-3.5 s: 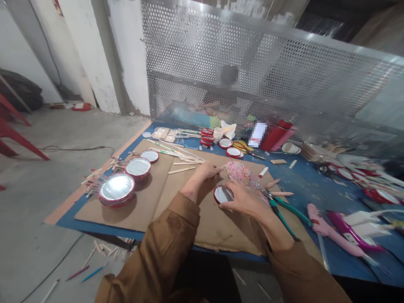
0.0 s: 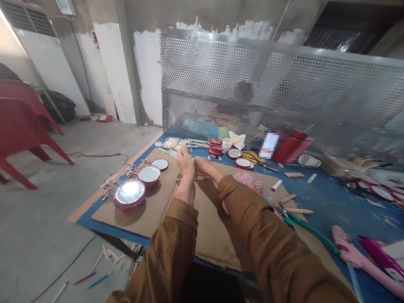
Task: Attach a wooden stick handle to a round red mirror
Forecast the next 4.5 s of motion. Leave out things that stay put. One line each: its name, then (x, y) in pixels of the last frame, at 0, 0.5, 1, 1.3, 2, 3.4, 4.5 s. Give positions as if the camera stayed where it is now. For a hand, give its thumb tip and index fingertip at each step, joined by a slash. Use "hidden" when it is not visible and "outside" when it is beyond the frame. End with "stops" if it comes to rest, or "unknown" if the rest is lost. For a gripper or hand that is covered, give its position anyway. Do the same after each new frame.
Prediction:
green-handled cutting pliers: (295, 221) (295, 221) (295, 221) (295, 221) (295, 221) (295, 221) (304, 228)
thin wooden stick: hidden hidden hidden hidden (234, 172) (225, 169) (224, 170)

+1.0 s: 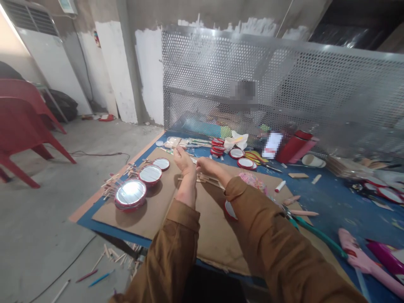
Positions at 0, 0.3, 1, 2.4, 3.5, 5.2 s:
green-handled cutting pliers: (299, 221) (299, 221) (299, 221) (299, 221) (310, 231) hidden
thin wooden stick: hidden hidden (237, 172) (227, 170) stops
left hand: (175, 144)/(185, 147) (196, 150)/(199, 154) (236, 177)/(233, 180) (226, 173)/(224, 176) stops
right hand: (199, 169)/(197, 171) (201, 167)/(199, 166) (244, 173)/(240, 174) (249, 148)/(248, 151) (301, 241)/(297, 216) unknown

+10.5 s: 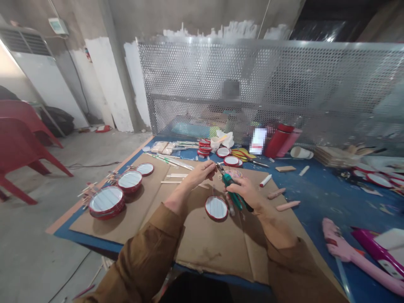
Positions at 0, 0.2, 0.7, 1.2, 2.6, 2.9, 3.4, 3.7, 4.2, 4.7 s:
left hand: (219, 162)/(215, 172) (219, 162)/(215, 172) (215, 163)/(213, 172) (214, 166)/(212, 171) stops

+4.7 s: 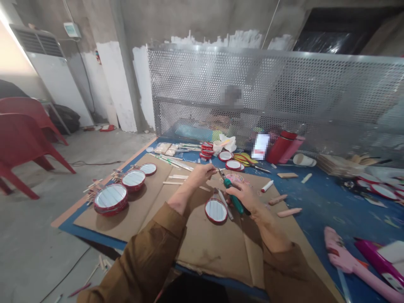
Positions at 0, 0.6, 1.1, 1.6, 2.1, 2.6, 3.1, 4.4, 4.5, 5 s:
green-handled cutting pliers: (230, 187) (230, 187) (230, 187) (229, 187) (232, 187) (251, 189) (263, 194) stops
thin wooden stick: (219, 170) (219, 170) (219, 170) (219, 169) (219, 170) (220, 170) (224, 176) (219, 168) (219, 167) (225, 175)
left hand: (216, 171)/(214, 175) (215, 170)/(211, 178) (215, 170)/(209, 177) (216, 169)/(211, 177) (215, 171)/(213, 179) (215, 172)/(215, 177) (219, 178)/(220, 181) (216, 172)/(217, 175) (216, 170)/(217, 174) (225, 176)/(223, 180)
right hand: (226, 190)/(227, 192) (226, 190)/(226, 192) (226, 188)/(225, 191) (225, 189)/(226, 195) (228, 189)/(225, 183) (248, 188)/(254, 187) (229, 179)/(225, 176) (237, 168)/(233, 173) (234, 169)/(231, 172) (228, 173)/(227, 176)

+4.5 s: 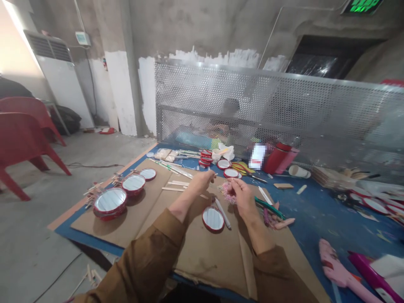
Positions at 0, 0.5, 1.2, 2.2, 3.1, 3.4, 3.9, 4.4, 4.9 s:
thin wooden stick: (217, 175) (223, 183) (209, 165) (195, 165) (198, 188) (199, 187) (200, 189) (201, 190) (203, 192)
slim silver craft knife: (223, 213) (223, 213) (223, 213) (223, 213) (223, 213) (223, 213) (232, 214) (261, 223) (261, 223)
left hand: (213, 177)/(215, 181) (222, 184)/(220, 187) (210, 168)/(211, 174) (196, 165)/(196, 171) (198, 194)/(196, 195) (200, 193)/(196, 195) (202, 196)/(197, 196) (202, 196)/(197, 196) (202, 197)/(202, 199)
right hand: (231, 177)/(228, 180) (225, 180)/(225, 184) (213, 189)/(209, 190) (207, 181)/(198, 177) (222, 199)/(227, 207) (220, 199)/(225, 209) (226, 202)/(230, 207) (219, 194)/(221, 200) (210, 193)/(205, 193)

